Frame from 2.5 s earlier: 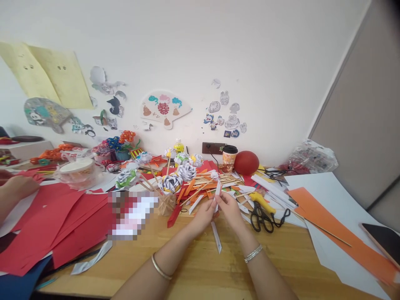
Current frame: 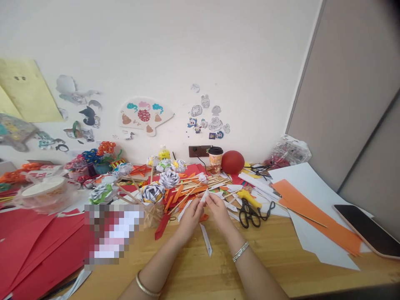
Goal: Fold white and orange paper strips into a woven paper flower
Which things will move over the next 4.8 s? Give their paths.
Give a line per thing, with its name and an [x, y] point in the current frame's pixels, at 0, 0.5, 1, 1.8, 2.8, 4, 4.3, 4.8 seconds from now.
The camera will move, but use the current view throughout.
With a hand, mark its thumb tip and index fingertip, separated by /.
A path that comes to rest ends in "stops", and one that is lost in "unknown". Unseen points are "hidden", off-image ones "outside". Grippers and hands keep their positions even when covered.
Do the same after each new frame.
white folded paper strip flower: [203, 201] [204, 206] [205, 209] [200, 209] [204, 213] stops
left hand: [205, 202]/[205, 207] [205, 203]/[210, 208] [209, 206]/[211, 211] [201, 201]/[198, 198] [204, 219]/[200, 200] [203, 211]/[207, 209] [201, 212]/[205, 212] [203, 214]/[208, 214]
right hand: [207, 196]/[201, 193] [207, 198]/[205, 189] [206, 197]/[206, 194] [205, 204]/[202, 200] [207, 229]/[206, 211] [208, 214]/[206, 206] [211, 210]/[207, 209] [209, 209]/[207, 212]

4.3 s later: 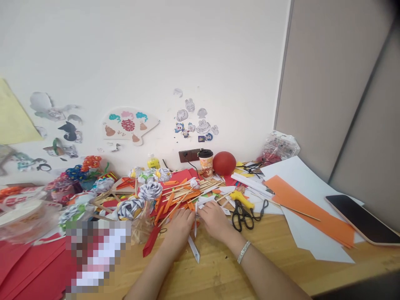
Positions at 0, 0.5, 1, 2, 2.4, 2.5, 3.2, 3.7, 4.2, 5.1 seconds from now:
left hand: [192, 221]/[197, 220] [194, 223]/[200, 223] [192, 213]/[192, 206] [193, 217]/[195, 212] [194, 216]/[194, 213] [193, 216]/[193, 213] [193, 217]/[193, 216] [192, 217]/[193, 221] stops

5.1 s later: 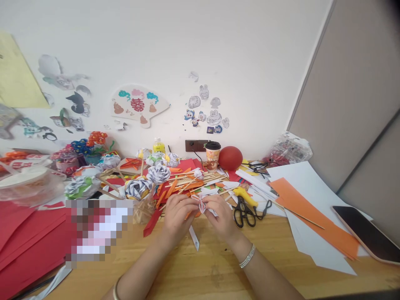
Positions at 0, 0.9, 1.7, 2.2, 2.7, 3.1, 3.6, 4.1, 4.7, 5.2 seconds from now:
white folded paper strip flower: [202, 206] [202, 207] [202, 224] [202, 226] [198, 227] [200, 226] [200, 225] [197, 223] stops
left hand: [197, 207]/[199, 209] [198, 208]/[199, 209] [202, 213]/[200, 213] [201, 215]/[199, 214] [198, 215]/[199, 213] [197, 216]/[200, 216] [196, 212]/[198, 209] [199, 205]/[196, 210] stops
right hand: [205, 210]/[203, 209] [205, 210]/[203, 209] [203, 211]/[206, 210] [202, 214]/[203, 211] [201, 217]/[203, 212] [203, 215]/[201, 212] [203, 213]/[199, 213] [200, 213]/[198, 218] [199, 214]/[196, 217] [197, 215]/[196, 219]

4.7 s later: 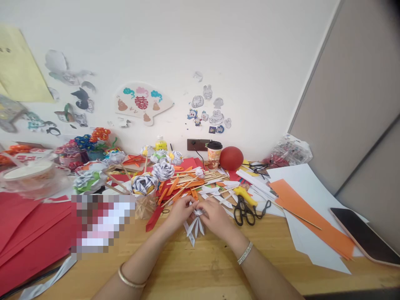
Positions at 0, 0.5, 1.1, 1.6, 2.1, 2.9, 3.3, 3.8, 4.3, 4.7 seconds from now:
white folded paper strip flower: [198, 219] [196, 220] [194, 217] [201, 206] [200, 204] [204, 208] [205, 217] stops
left hand: [200, 203]/[197, 207] [201, 203]/[196, 208] [199, 202]/[198, 204] [201, 204]/[200, 199] [198, 203]/[200, 200] [203, 207]/[200, 207] [207, 213]/[202, 212] [203, 214]/[202, 211] [201, 215]/[200, 213] [203, 207]/[202, 207]
right hand: [200, 211]/[197, 214] [198, 212]/[197, 216] [195, 222]/[195, 210] [204, 202]/[200, 197] [205, 202]/[201, 197] [205, 204]/[206, 204] [204, 213]/[205, 209] [203, 211]/[205, 208] [202, 213]/[202, 212] [203, 211]/[200, 210]

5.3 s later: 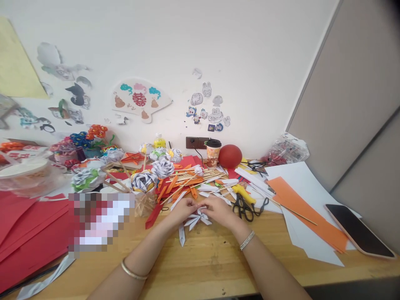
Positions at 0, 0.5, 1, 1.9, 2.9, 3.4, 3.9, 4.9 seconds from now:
white folded paper strip flower: [199, 216] [196, 215] [194, 210] [198, 196] [199, 203] [202, 211] [202, 213] [202, 215]
left hand: [200, 206]/[197, 210] [196, 206]/[194, 208] [196, 199]/[192, 203] [189, 186]/[191, 189] [200, 200]/[197, 196] [204, 204]/[201, 207] [201, 203]/[201, 205] [200, 206]/[199, 208]
right hand: [202, 210]/[197, 208] [199, 218]/[193, 208] [200, 214]/[195, 202] [202, 201]/[200, 197] [203, 199]/[201, 195] [202, 203]/[204, 202] [202, 205]/[203, 203] [202, 207]/[202, 205]

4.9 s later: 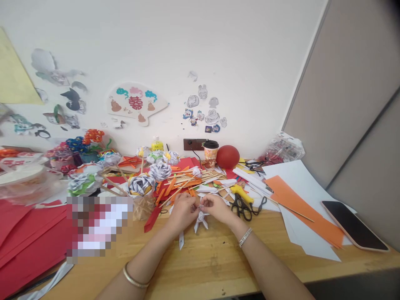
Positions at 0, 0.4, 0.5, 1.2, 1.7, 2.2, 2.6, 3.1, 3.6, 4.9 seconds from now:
white folded paper strip flower: [201, 217] [201, 217] [201, 217] [195, 216] [195, 217] [194, 214] [193, 213] [192, 212] [194, 211] [196, 214]
left hand: [199, 207]/[198, 209] [197, 210]/[198, 210] [196, 210]/[198, 210] [198, 199]/[196, 203] [198, 199]/[196, 204] [194, 196]/[192, 202] [192, 195]/[189, 200] [191, 194]/[188, 199] [192, 195]/[190, 200] [200, 205]/[195, 199]
right hand: [200, 208]/[201, 206] [201, 211]/[200, 208] [201, 210]/[199, 208] [199, 210]/[194, 209] [199, 211]/[195, 212] [199, 210]/[192, 209] [196, 210]/[191, 208] [196, 211]/[190, 205] [194, 216]/[191, 202] [199, 205]/[197, 201]

